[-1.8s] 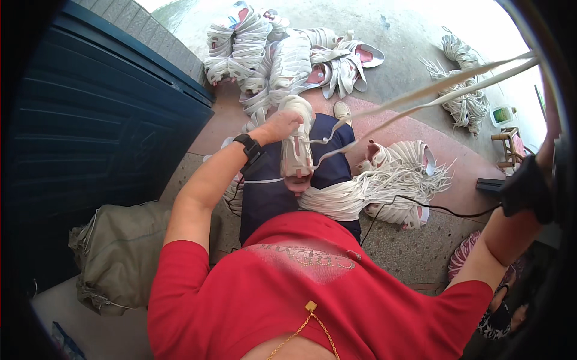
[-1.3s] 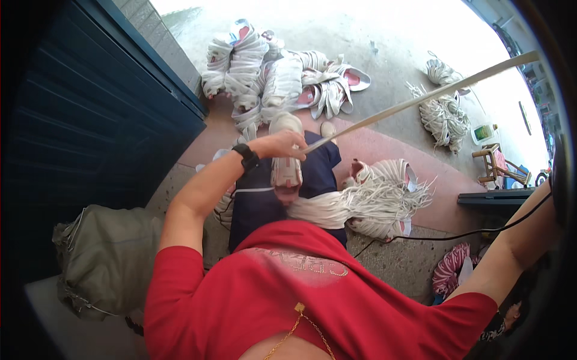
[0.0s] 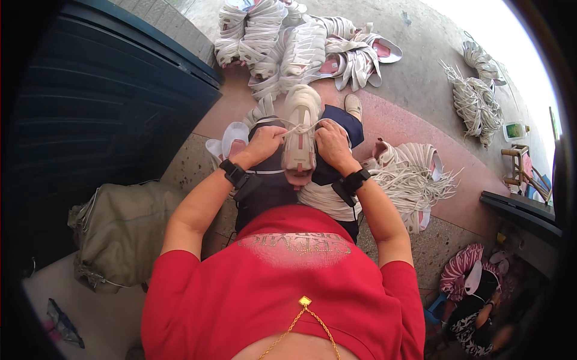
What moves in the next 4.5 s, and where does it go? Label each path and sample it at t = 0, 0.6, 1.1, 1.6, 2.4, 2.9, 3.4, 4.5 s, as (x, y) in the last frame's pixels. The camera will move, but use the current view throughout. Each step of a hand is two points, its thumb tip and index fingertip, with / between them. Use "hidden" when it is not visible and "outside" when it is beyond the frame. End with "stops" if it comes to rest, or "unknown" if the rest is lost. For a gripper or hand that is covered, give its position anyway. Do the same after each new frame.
flat white shoelace: (300, 129) (300, 129) (300, 127) (300, 128) (309, 128) (327, 117) hidden (297, 132)
left hand: (285, 136)/(287, 133) (282, 135)/(280, 134) (279, 135)/(279, 136) (287, 134)/(282, 133) (301, 138)/(300, 130) (320, 115)/(314, 107) (297, 116)/(296, 112) (269, 139)/(268, 137)

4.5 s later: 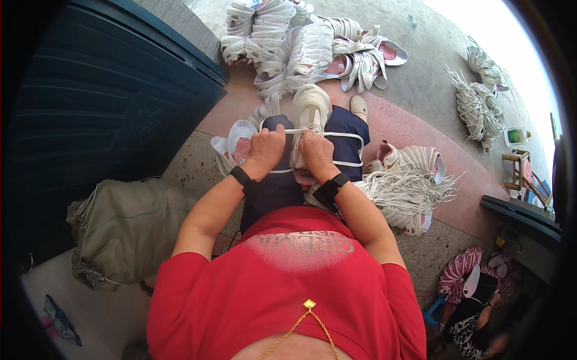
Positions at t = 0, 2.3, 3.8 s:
white and pink sneaker upper: (309, 126) (321, 131) (311, 137)
left hand: (279, 137)/(278, 136) (94, 102)/(99, 102) (296, 137)/(293, 137)
right hand: (303, 140)/(306, 139) (529, 179)/(526, 182) (325, 143)/(329, 144)

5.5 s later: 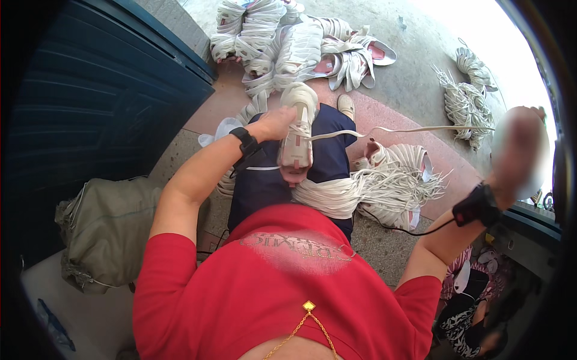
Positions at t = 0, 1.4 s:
left hand: (291, 125)/(294, 119) (272, 94)/(277, 101)

